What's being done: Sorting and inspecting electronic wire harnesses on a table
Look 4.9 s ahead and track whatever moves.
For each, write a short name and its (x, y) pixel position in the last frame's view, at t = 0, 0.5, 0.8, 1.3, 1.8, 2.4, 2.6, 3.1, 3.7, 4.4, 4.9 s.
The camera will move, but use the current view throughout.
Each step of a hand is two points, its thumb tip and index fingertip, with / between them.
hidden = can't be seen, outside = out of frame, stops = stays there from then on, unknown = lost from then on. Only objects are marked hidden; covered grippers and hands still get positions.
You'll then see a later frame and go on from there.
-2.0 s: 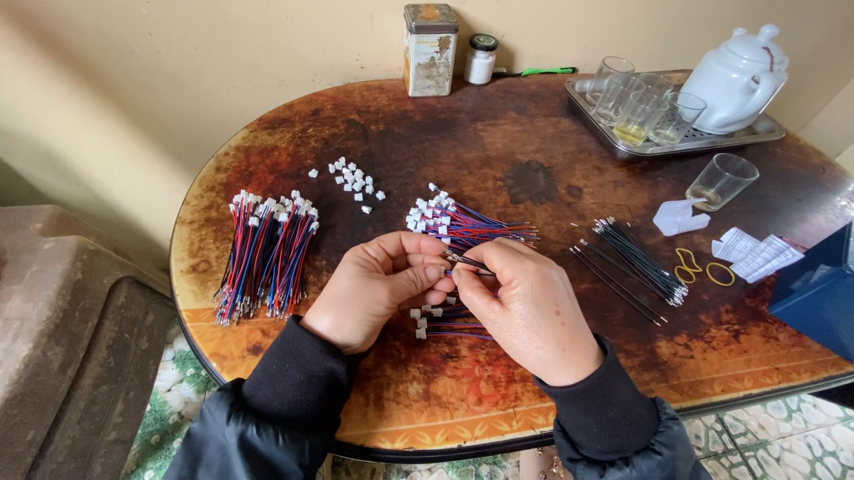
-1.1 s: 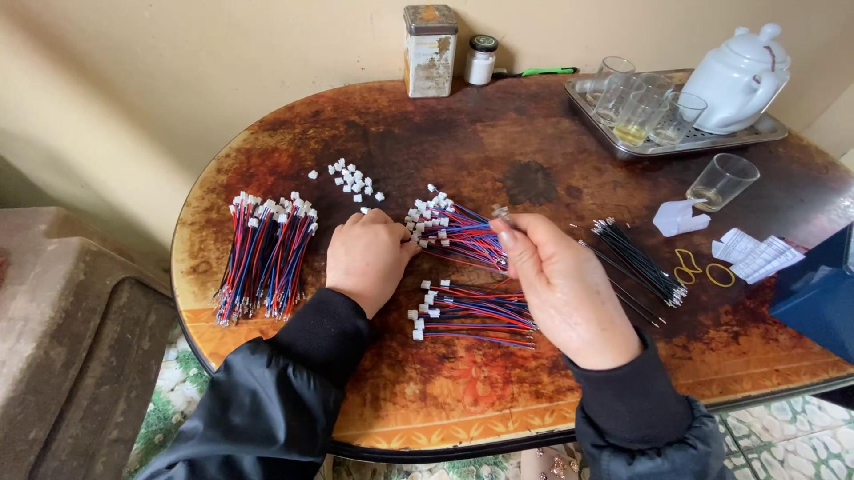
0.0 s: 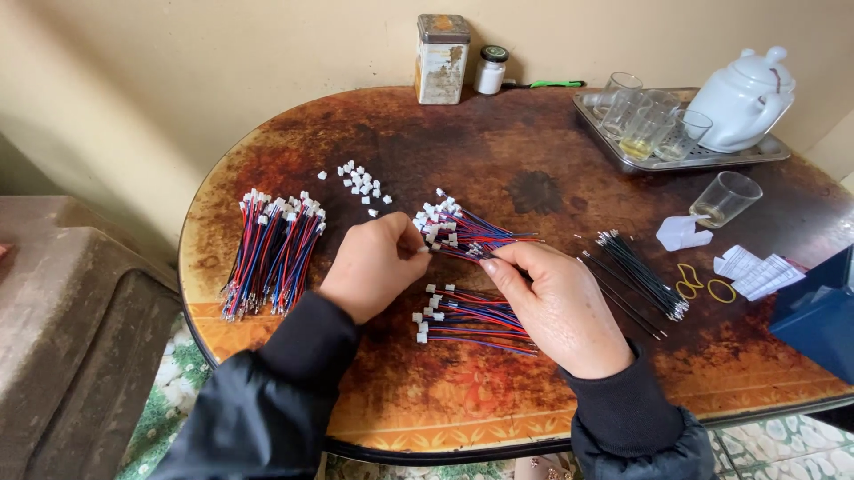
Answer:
small bunch of black wires: (496, 259) (480, 266) (493, 264) (481, 264) (482, 265) (474, 271) (466, 257) (549, 211) (525, 225) (497, 249) (486, 261)
single wire harness with white connector: (460, 256) (460, 265) (460, 265) (459, 275) (458, 276) (453, 288) (462, 281) hidden hidden hidden hidden
single wire harness with white connector: hidden hidden hidden hidden hidden hidden hidden hidden hidden (475, 254) (473, 210)
left hand: (423, 258)/(419, 248) (451, 269)/(456, 269) (448, 267)/(453, 267) (439, 269)/(442, 267) (439, 273)/(445, 268) (445, 274)/(453, 271) (440, 271)/(446, 266) (426, 247)/(436, 239) (449, 241)/(444, 236) (445, 259)/(459, 255) (451, 264)/(456, 260)
right hand: (491, 262)/(485, 266) (475, 267)/(467, 268) (474, 267)/(468, 265) (476, 267)/(480, 260) (470, 269)/(471, 271) (461, 272)/(459, 275) (480, 263)/(473, 280) (552, 224)/(540, 231) (531, 234)/(524, 243) (504, 252)/(494, 259) (472, 262)/(465, 264)

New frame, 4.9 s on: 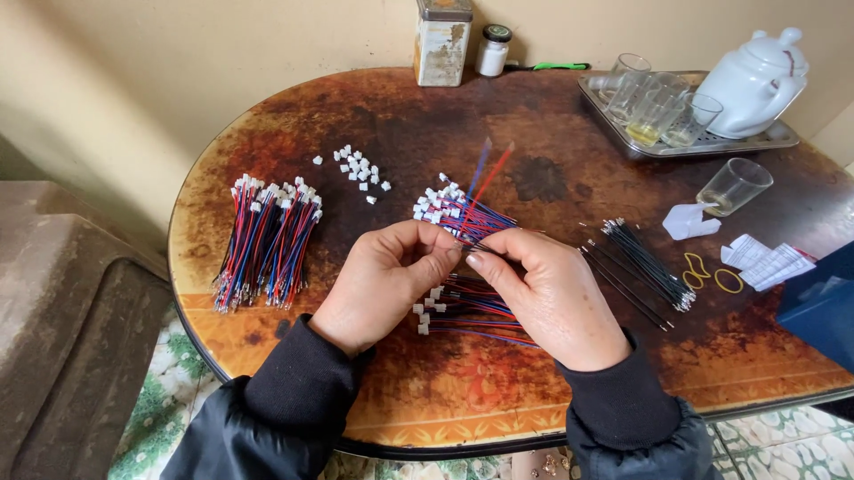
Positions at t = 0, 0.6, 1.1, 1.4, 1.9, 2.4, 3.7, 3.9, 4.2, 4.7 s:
small bunch of black wires: (491, 251) (503, 253) (493, 257) (494, 257) (489, 259) (477, 253) (516, 226) stops
single wire harness with white connector: (478, 196) (485, 214) (463, 270) (463, 268) (462, 267) (459, 263) hidden hidden hidden hidden
single wire harness with white connector: hidden hidden hidden hidden hidden hidden hidden hidden (461, 254) (465, 227)
left hand: (454, 253)/(459, 249) (455, 266)/(463, 263) (446, 263)/(462, 252) (444, 263)/(456, 244) (448, 265)/(450, 249) (439, 255)/(439, 235) (433, 229)/(436, 226) (423, 235)/(428, 229) (430, 248)/(430, 244) (432, 226)/(435, 220)
right hand: (477, 252)/(469, 253) (483, 255)/(479, 251) (479, 258)/(479, 259) (479, 260)/(478, 262) (479, 262)/(478, 266) (473, 257)/(467, 256) (510, 237)/(504, 238) stops

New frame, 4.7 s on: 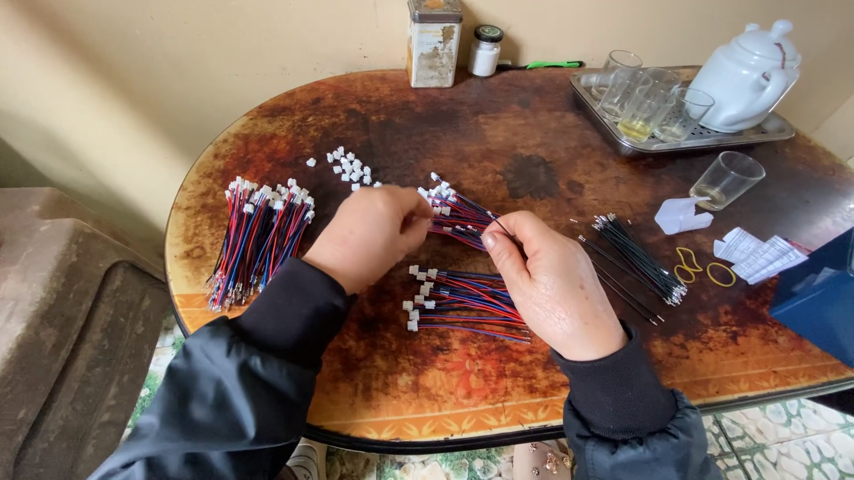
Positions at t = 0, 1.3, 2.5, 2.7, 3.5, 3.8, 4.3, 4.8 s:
small bunch of black wires: (502, 225) (486, 243) (482, 244) (480, 245) (562, 195) (542, 194) (522, 204) (498, 232)
single wire harness with white connector: (456, 224) (451, 250) (449, 253) (448, 253) hidden hidden hidden hidden
left hand: (423, 224)/(426, 218) (433, 244)/(443, 231) (436, 246)/(439, 233) (438, 247)/(441, 235) (404, 252)/(415, 242) (441, 226)/(440, 225) (453, 232)/(448, 228) (432, 219)/(440, 216)
right hand: (493, 235)/(490, 239) (466, 248)/(462, 248) (462, 251)/(457, 256) (459, 251)/(455, 257) (548, 202)/(528, 203) (540, 205)/(535, 222) (525, 215)/(521, 226) (499, 234)/(491, 236)

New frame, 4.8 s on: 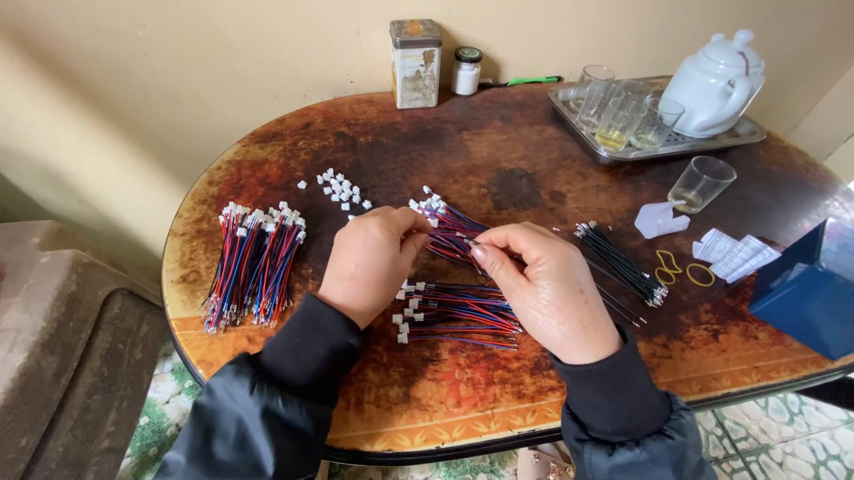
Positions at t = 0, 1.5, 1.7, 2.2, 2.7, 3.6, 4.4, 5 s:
small bunch of black wires: (478, 244) (469, 263) (466, 263) (464, 265) (464, 264) (459, 261) (457, 258) (450, 264)
single wire harness with white connector: (451, 241) (440, 270) (439, 271) (440, 272) (439, 271) (436, 272) stops
left hand: (418, 234)/(425, 231) (425, 253)/(437, 264) (425, 255)/(437, 266) (428, 255)/(436, 266) (426, 254)/(435, 267) (424, 256)/(435, 265) (427, 255)/(436, 265) (432, 259)/(443, 269)
right hand: (479, 245)/(472, 248) (453, 265)/(451, 267) (450, 266)/(450, 268) (450, 267)/(450, 270) (449, 266)/(449, 270) (450, 268)/(449, 277) (454, 267)/(454, 277) (442, 274)/(445, 277)

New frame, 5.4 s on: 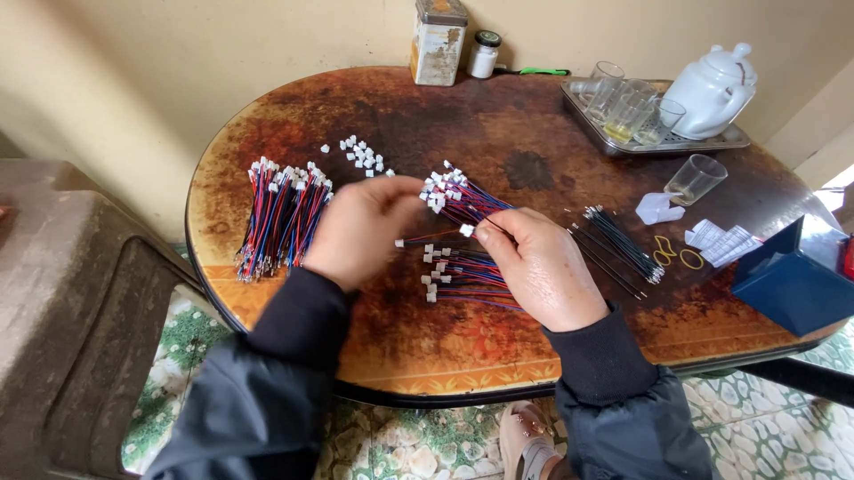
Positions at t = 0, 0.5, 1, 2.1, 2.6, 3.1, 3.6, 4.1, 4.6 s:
single wire harness with white connector: (430, 237) (442, 236) (454, 214) (461, 235) (462, 236) (461, 235) (460, 237) (463, 236) hidden
left hand: (421, 203)/(427, 192) (405, 240)/(403, 235) (422, 211)/(430, 211) (445, 226)/(456, 229) (447, 228)/(459, 231) (447, 228)/(460, 232) (450, 230)/(464, 234) (454, 231)/(464, 235) (430, 232)/(439, 232)
right hand: (484, 232)/(481, 230) (485, 225)/(484, 221) (483, 216)/(471, 212) (482, 234)/(478, 239) (483, 235)/(479, 238) (481, 235)/(478, 242) (477, 237)/(474, 241) (473, 233)/(471, 235) (471, 303)/(475, 255)

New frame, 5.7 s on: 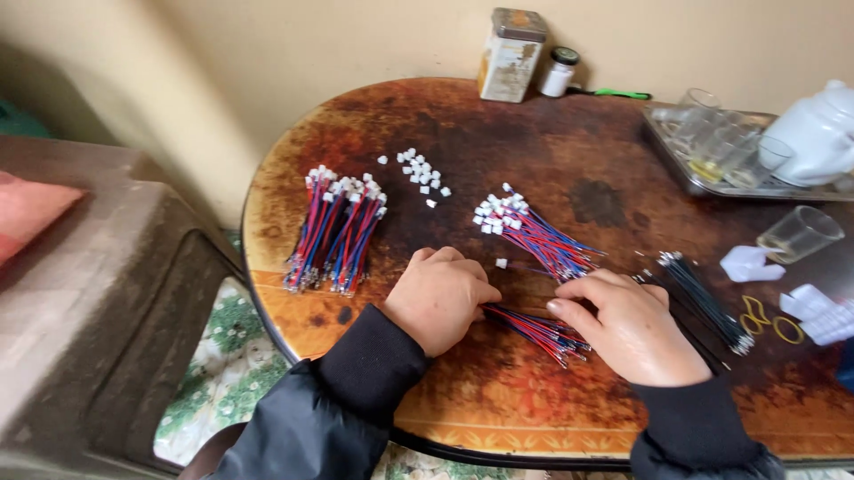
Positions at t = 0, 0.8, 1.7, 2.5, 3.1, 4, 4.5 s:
bundle of red, blue and black wire harnesses: (507, 317) (416, 255) (380, 250) stops
bundle of red and blue wire harnesses: (532, 236) (532, 236) (520, 239) (549, 275) stops
large bundle of black wires: (702, 303) (702, 303) (702, 303) (690, 291) (688, 293) (705, 304) (664, 255)
left hand: (480, 313)/(488, 306) (336, 222)/(316, 192) (483, 265)/(479, 213) (496, 263)/(491, 217) (489, 261)/(487, 218) (540, 243)/(562, 217) (540, 294)/(539, 293)
right hand: (558, 307)/(557, 296) (421, 274)/(440, 275) (517, 261)/(521, 226) (667, 316)/(717, 286) (695, 290)/(698, 306) (559, 298)/(586, 321) (644, 257)/(648, 249)

